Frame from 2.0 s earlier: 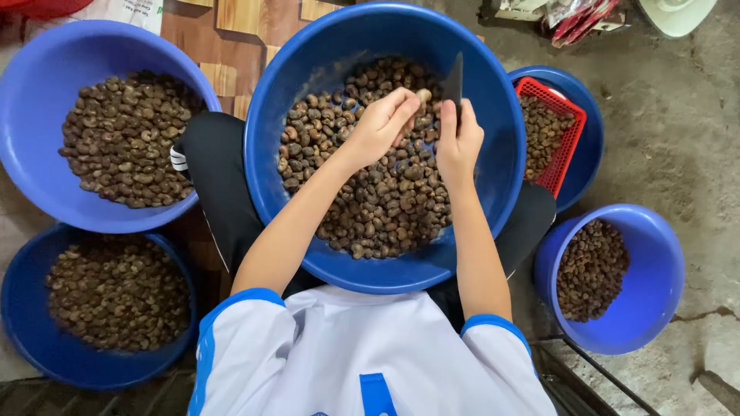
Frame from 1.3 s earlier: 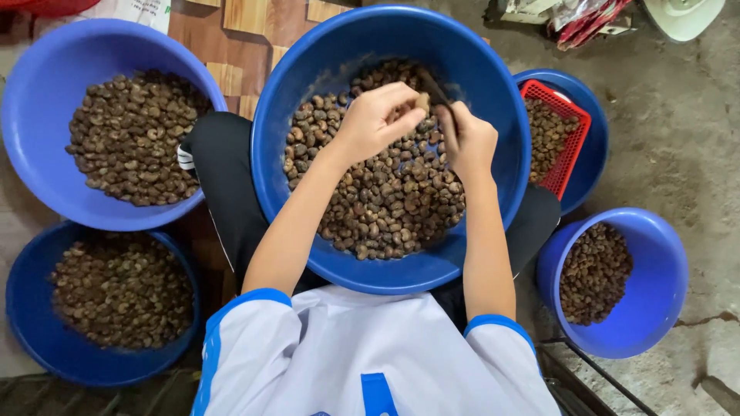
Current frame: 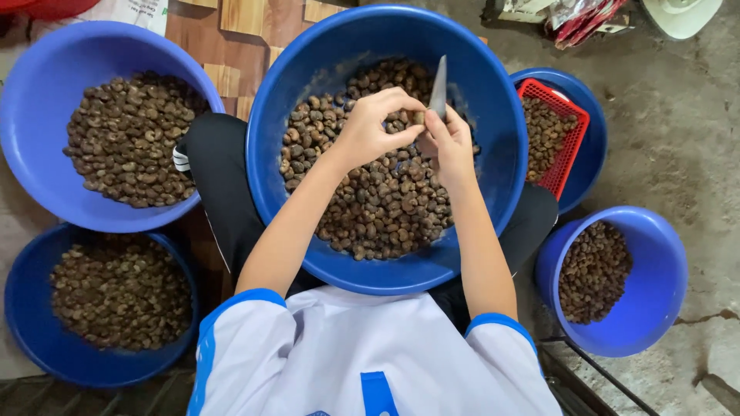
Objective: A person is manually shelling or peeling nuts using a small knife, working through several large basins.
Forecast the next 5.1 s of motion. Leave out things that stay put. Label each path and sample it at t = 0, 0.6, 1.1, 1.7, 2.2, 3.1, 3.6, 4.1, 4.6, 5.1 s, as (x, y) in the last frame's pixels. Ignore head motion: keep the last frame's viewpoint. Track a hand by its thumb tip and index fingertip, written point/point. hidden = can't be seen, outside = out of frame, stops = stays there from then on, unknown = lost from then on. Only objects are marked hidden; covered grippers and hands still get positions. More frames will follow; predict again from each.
small knife: (438, 92) (430, 99) (593, 106) (542, 90) (450, 91) (428, 103) (431, 101) (470, 99) (440, 99) (443, 94)
brown cashew nut: (420, 117) (414, 95) hidden hidden hidden hidden hidden hidden hidden hidden
brown cashew nut: hidden hidden hidden hidden (425, 109) (412, 85) (413, 92) (432, 118) (407, 86) (424, 122)
left hand: (419, 129)/(422, 113) (417, 107)/(416, 106) (403, 138)/(394, 130) (407, 169)/(407, 168) (421, 114)/(424, 122) (408, 93)/(417, 102) (412, 103)/(417, 107) (431, 127)/(435, 112) (403, 100)/(403, 79) (424, 133)/(428, 115)
right hand: (430, 114)/(423, 116) (429, 113)/(432, 122) (569, 95)/(576, 98) (521, 92)/(521, 100) (435, 110)/(432, 110) (433, 115)/(436, 118) (434, 113)/(437, 117) (446, 113)/(442, 113) (439, 111)/(446, 123) (439, 117)/(426, 116)

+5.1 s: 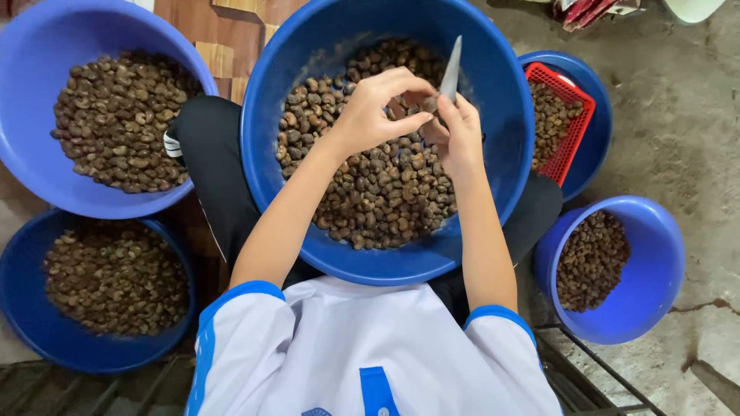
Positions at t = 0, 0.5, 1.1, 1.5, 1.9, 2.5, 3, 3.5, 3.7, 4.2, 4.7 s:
small knife: (450, 74) (442, 73) (620, 90) (506, 63) (438, 87) (441, 80) (441, 74) (429, 84) (430, 74) (434, 75) (451, 74)
brown cashew nut: hidden hidden hidden hidden (423, 71) (428, 101) (420, 73) (414, 73) (412, 68) (420, 80) (430, 90)
left hand: (429, 116)/(434, 96) (424, 102)/(421, 91) (406, 121)/(394, 105) (409, 112)/(389, 115) (416, 80)/(425, 77) (420, 110)/(426, 91) (415, 89)/(418, 69) (414, 89)/(417, 63) (408, 82)/(411, 61) (413, 92)/(420, 75) (425, 101)/(427, 95)
right hand: (444, 98)/(431, 97) (444, 88)/(445, 103) (587, 80)/(596, 82) (497, 79)/(490, 88) (445, 95)/(451, 103) (424, 102)/(431, 98) (442, 92)/(437, 97) (434, 99)/(432, 105) (435, 92)/(439, 104) (440, 92)/(446, 110) (445, 98)/(435, 98)

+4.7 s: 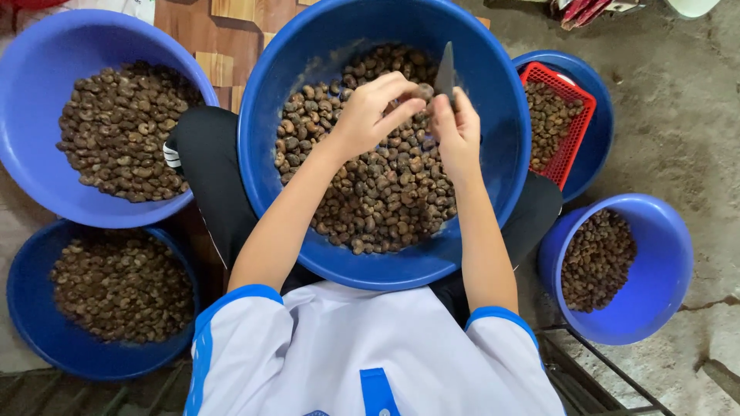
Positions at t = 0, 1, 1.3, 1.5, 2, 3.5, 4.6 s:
small knife: (445, 76) (637, 110) (466, 62) (431, 78) (430, 74) (426, 80) (422, 82)
brown cashew nut: hidden hidden (406, 98) (410, 88) (400, 68) (398, 68) (407, 84)
left hand: (420, 103)/(422, 97) (341, 127)/(335, 129) (405, 108)/(408, 102) (408, 96)/(415, 95) (400, 80)/(407, 83) (397, 83)/(396, 62) (412, 96)/(407, 96)
right hand: (440, 99)/(431, 100) (616, 94)/(613, 89) (457, 86)/(456, 82) (434, 99)/(431, 96) (439, 94)/(444, 101) (434, 99)/(439, 105) (428, 101)/(429, 103)

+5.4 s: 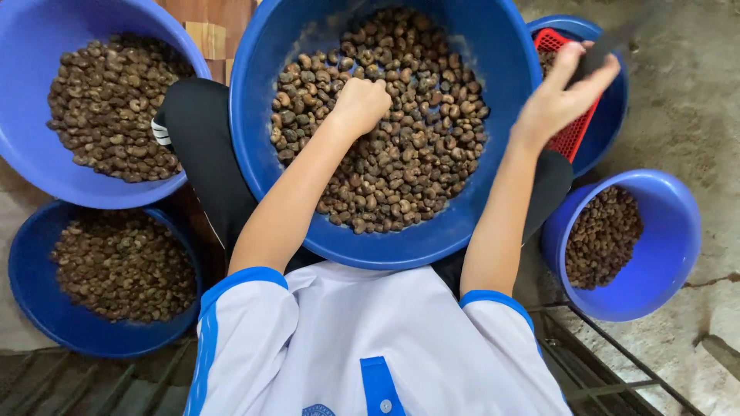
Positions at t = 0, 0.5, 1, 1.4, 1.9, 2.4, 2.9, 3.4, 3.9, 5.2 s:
small knife: (607, 46) (432, 53) (433, 55) (443, 52) (454, 46) (445, 52) (436, 62) (453, 54) (594, 49) (428, 52)
brown cashew nut: hidden (416, 51) (412, 53) (425, 73) (425, 63) (417, 68) (418, 66) (420, 87) hidden hidden
left hand: (371, 105)/(368, 105) (409, 54)/(420, 59) (408, 62)/(417, 58) (424, 84)/(421, 77) (418, 76)/(421, 58) (409, 80)/(417, 63) (424, 78)/(419, 71) (426, 100)/(420, 83) (397, 119)/(393, 122) (401, 51)/(400, 38)
right hand: (577, 50)/(588, 43) (434, 79)/(432, 74) (439, 80)/(438, 77) (442, 72)/(437, 74) (447, 72)/(444, 73) (445, 71)/(443, 88) (434, 77)/(429, 82) (426, 84)/(434, 75) (569, 47)/(581, 38) (436, 70)/(445, 86)

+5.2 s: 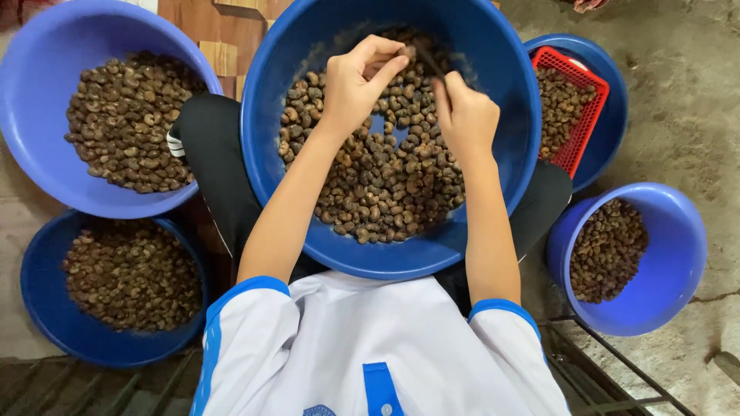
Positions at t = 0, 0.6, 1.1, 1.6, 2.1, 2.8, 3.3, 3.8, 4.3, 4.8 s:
small knife: (430, 62) (453, 58) (434, 77) (455, 57) (443, 60) (627, 86) (462, 105) (458, 77) (457, 58) (432, 66)
brown cashew nut: (407, 53) (434, 83) (420, 69) (431, 82) (421, 63) hidden hidden hidden hidden hidden
brown cashew nut: hidden hidden hidden hidden hidden hidden hidden hidden (441, 80) (412, 51)
left hand: (404, 62)/(403, 49) (425, 95)/(430, 82) (417, 75)/(428, 75) (427, 92)/(426, 80) (417, 72)/(418, 55) (421, 141)/(436, 127) (403, 126)/(408, 128) (420, 112)/(422, 83) (429, 90)/(439, 73) (409, 61)/(407, 48)
right hand: (438, 79)/(446, 94) (440, 88)/(437, 91) (436, 92)/(435, 96) (444, 79)/(438, 83) (447, 75)/(451, 92) (596, 65)/(603, 75) (463, 132)/(472, 128) (446, 103)/(451, 103) (444, 83)/(441, 87) (437, 86)/(443, 97)

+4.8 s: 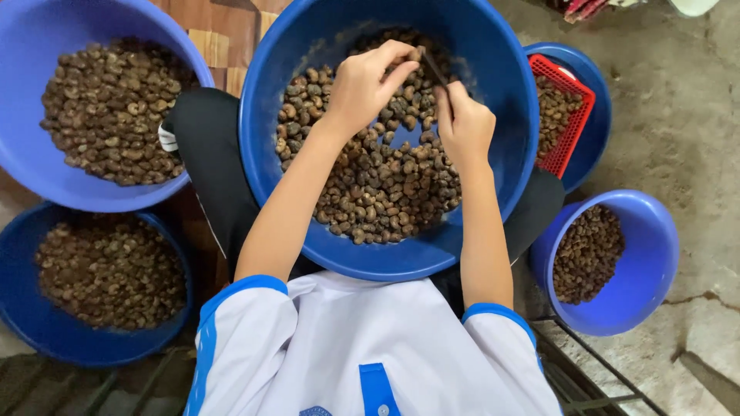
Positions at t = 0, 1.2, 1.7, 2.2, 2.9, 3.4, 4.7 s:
small knife: (435, 69) (462, 81) (444, 88) (473, 60) (444, 74) (649, 114) (442, 93)
brown cashew nut: (417, 53) (442, 93) (427, 74) (443, 86) (437, 96) hidden hidden
left hand: (414, 63)/(413, 50) (432, 89)/(431, 115) (428, 90)/(424, 90) (438, 95)/(439, 78) (434, 107)/(437, 94) (375, 146)/(370, 139) (427, 100)/(426, 106)
right hand: (440, 89)/(444, 101) (443, 101)/(444, 89) (441, 100)/(435, 102) (455, 86)/(447, 84) (442, 90)/(439, 92) (642, 100)/(653, 89) (439, 104)/(436, 101)

